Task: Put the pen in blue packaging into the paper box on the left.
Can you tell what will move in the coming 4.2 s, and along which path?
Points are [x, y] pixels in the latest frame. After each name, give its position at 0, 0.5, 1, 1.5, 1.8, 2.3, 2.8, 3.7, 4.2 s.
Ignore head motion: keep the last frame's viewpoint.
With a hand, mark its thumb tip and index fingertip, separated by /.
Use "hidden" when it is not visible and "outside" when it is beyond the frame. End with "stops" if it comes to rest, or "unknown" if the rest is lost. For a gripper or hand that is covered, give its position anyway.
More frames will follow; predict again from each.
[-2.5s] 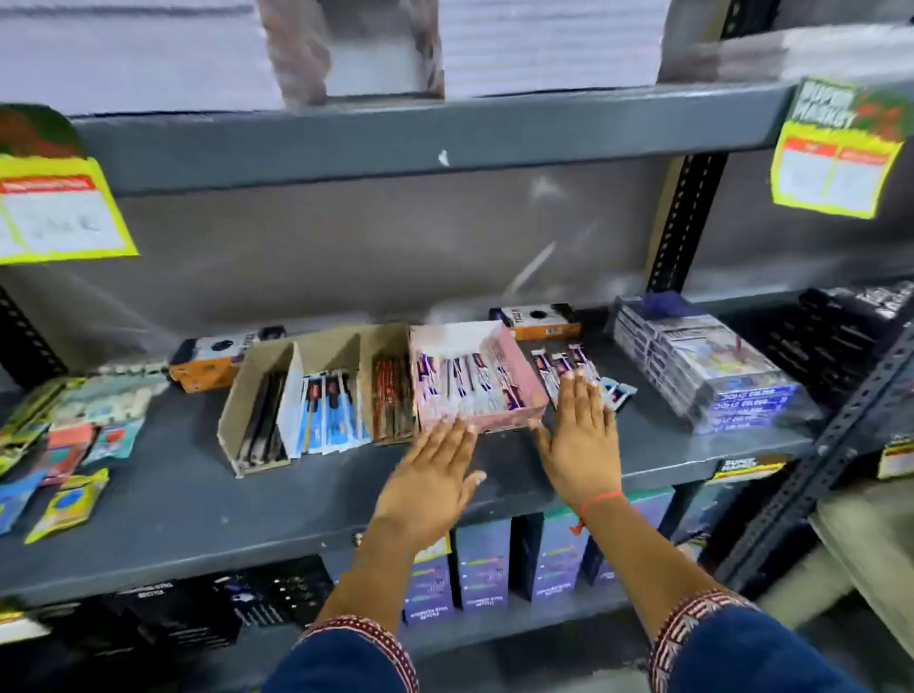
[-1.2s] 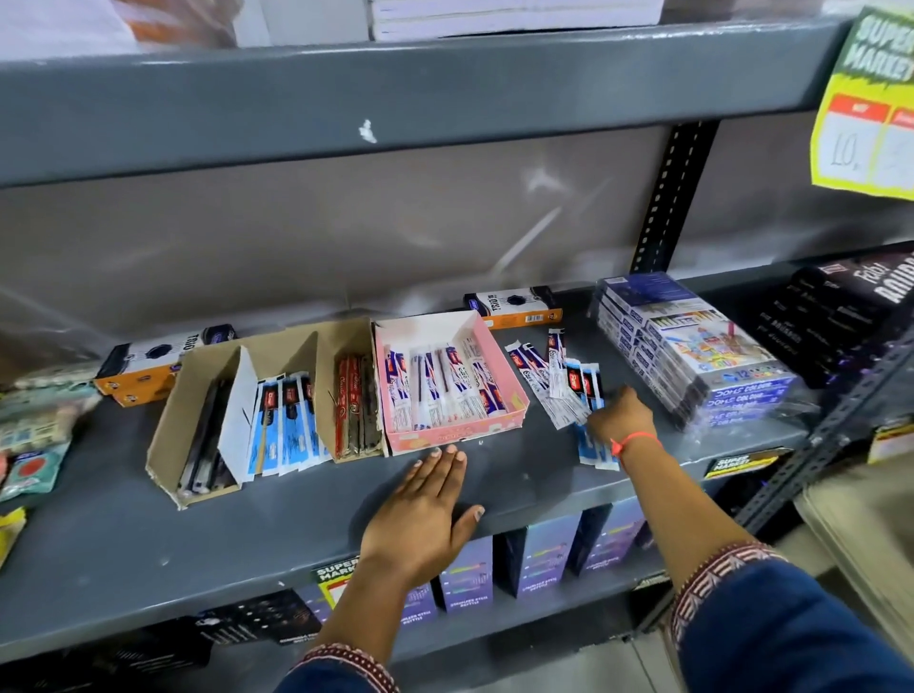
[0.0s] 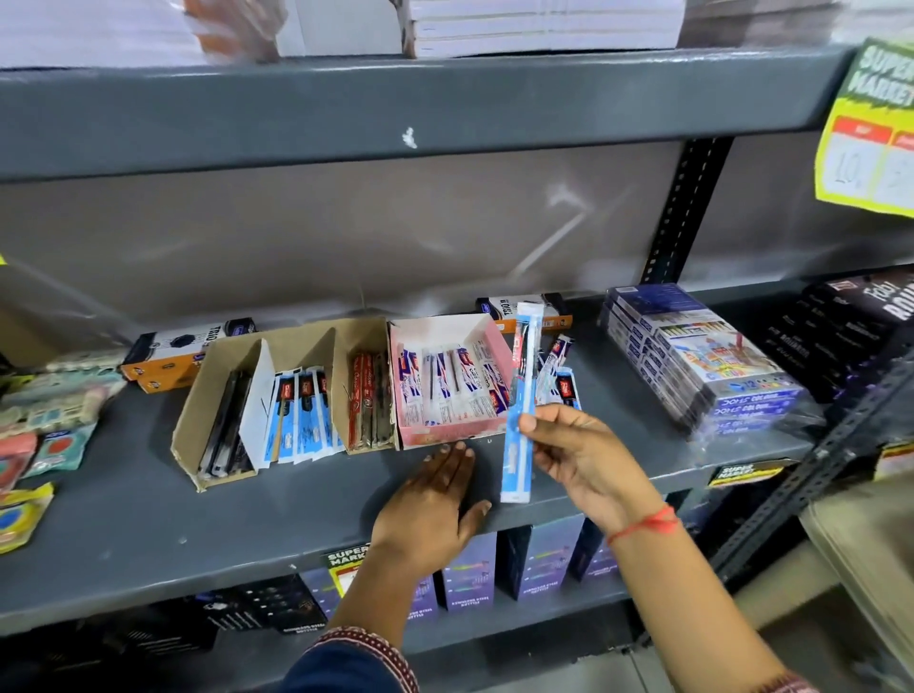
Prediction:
pen in blue packaging: [521, 403] [471, 417] [306, 405] [291, 404] [297, 420] [323, 410] stops
pen in blue packaging: [567, 391] [567, 391] [567, 391] [567, 391] [567, 391] [567, 391] [570, 403] [520, 346] [452, 354]
left hand: [486, 492]/[470, 438] [468, 496]/[456, 451] [315, 506]/[299, 461] [299, 523]/[291, 481] [293, 520]/[288, 481] [319, 505]/[295, 462] [452, 486]/[431, 444] [452, 481]/[439, 440] [431, 484]/[422, 445]
right hand: [513, 427]/[525, 424] [464, 443]/[472, 449] [324, 419]/[316, 395] [304, 389]/[307, 388] [311, 394]/[313, 393] [433, 369]/[432, 344] [585, 426]/[594, 405] [516, 388]/[524, 374] [457, 396]/[458, 390]

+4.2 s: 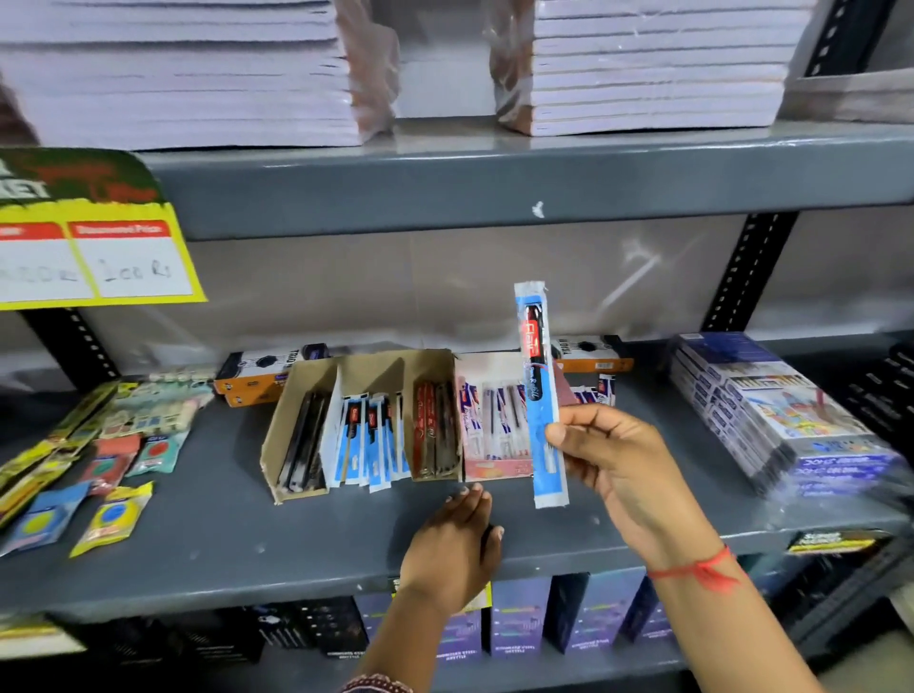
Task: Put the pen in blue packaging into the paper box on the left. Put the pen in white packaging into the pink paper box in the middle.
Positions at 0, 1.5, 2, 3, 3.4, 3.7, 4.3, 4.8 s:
pen in blue packaging: [540, 394] [370, 444] stops
pen in white packaging: [604, 390] [604, 390] [604, 390] [611, 412] [628, 369] [544, 365] [526, 375] [543, 414]
left hand: [496, 519]/[487, 479] [388, 527]/[381, 484] [468, 522]/[451, 476] [486, 519]/[471, 476] stops
right hand: [541, 435]/[547, 430] [426, 415]/[410, 396] [576, 434]/[589, 408] [605, 429]/[615, 439] [642, 414]/[643, 404] [563, 439]/[573, 427] [539, 442]/[550, 429] [572, 425]/[559, 419]

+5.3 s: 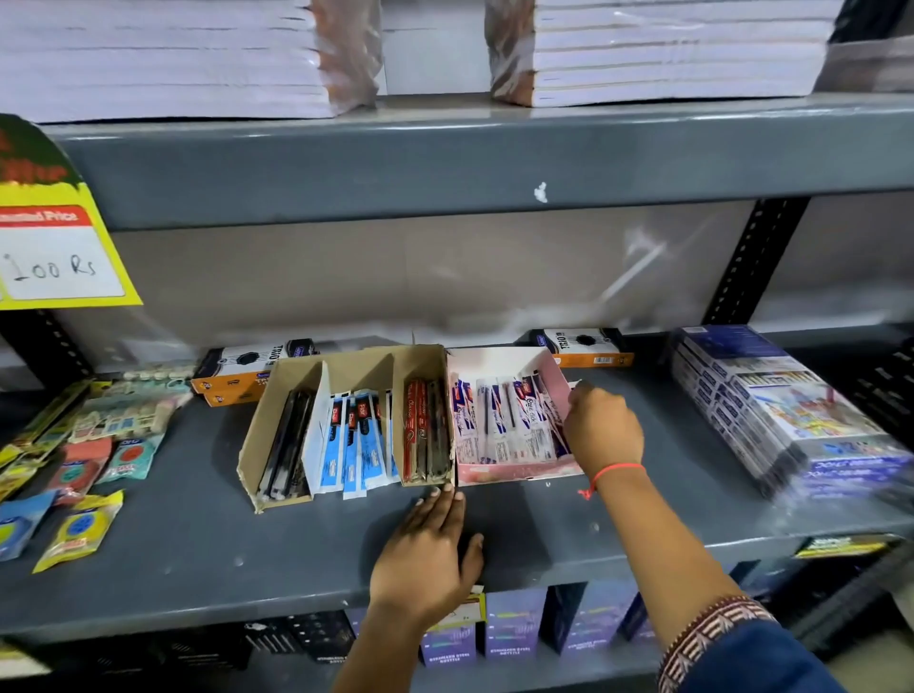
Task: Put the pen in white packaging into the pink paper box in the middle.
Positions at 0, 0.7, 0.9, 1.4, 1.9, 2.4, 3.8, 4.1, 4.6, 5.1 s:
pen in white packaging: [605, 419] [609, 420] [608, 415] [622, 390] [638, 369] [504, 403] [504, 421] [504, 421] [504, 421] hidden
pen in white packaging: [609, 420] [609, 420] [609, 420] [609, 420] [609, 420] [609, 420] [618, 431] [621, 429] [618, 421] [604, 376]
left hand: [477, 525]/[460, 474] [514, 521]/[506, 476] [512, 525]/[503, 476] [514, 527]/[506, 480] [509, 554]/[500, 524] [512, 524]/[503, 481] [491, 531]/[469, 476] [490, 531]/[468, 475] [491, 530]/[471, 476] [487, 568]/[467, 524]
right hand: [595, 418]/[582, 409] [616, 452]/[619, 448] [624, 448]/[628, 442] [624, 433]/[633, 426] [631, 429]/[640, 421] [517, 431]/[522, 415] [621, 456]/[627, 447] [625, 448]/[630, 445] [622, 447]/[624, 444] [580, 422]/[598, 418]

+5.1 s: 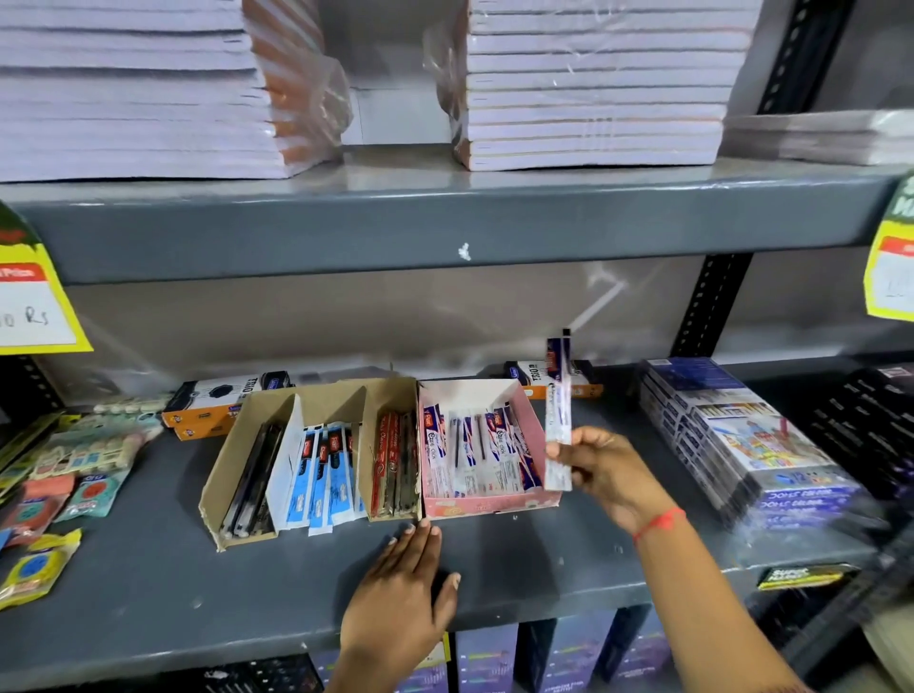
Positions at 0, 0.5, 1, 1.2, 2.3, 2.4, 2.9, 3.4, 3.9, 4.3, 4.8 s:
pen in white packaging: [558, 412] [494, 418] [459, 448] [459, 447] [457, 451] [458, 451] [470, 433] [466, 451] [468, 455] hidden hidden
left hand: [453, 606]/[434, 561] [459, 567]/[440, 510] [451, 593]/[434, 550] [450, 582]/[435, 550] [449, 596]/[436, 558] [449, 598]/[434, 557] [446, 592]/[433, 555] [445, 582]/[432, 556] [446, 584]/[434, 556] [448, 587]/[435, 555] [448, 596]/[435, 550]
right hand: [543, 456]/[558, 452] [487, 444]/[492, 434] [440, 469]/[444, 465] [453, 458]/[454, 463] [461, 458]/[472, 439] [463, 459]/[476, 429] [476, 435]/[486, 421] [483, 449]/[479, 426] [495, 451]/[494, 450] [500, 446]/[494, 430] [504, 439]/[499, 440]

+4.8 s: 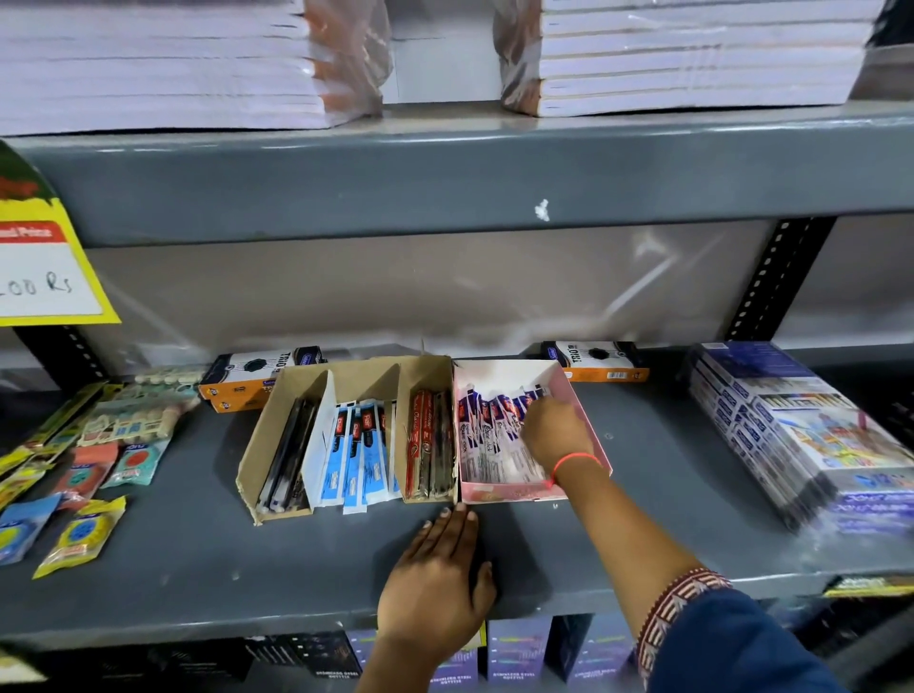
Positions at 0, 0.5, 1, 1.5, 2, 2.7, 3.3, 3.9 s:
right hand: [545, 424]/[538, 424] [550, 428]/[549, 429] [562, 449]/[537, 434] [557, 458]/[572, 442] [573, 424]/[581, 421] [576, 390]/[547, 400] [548, 399]/[521, 407] [483, 456]/[467, 421]

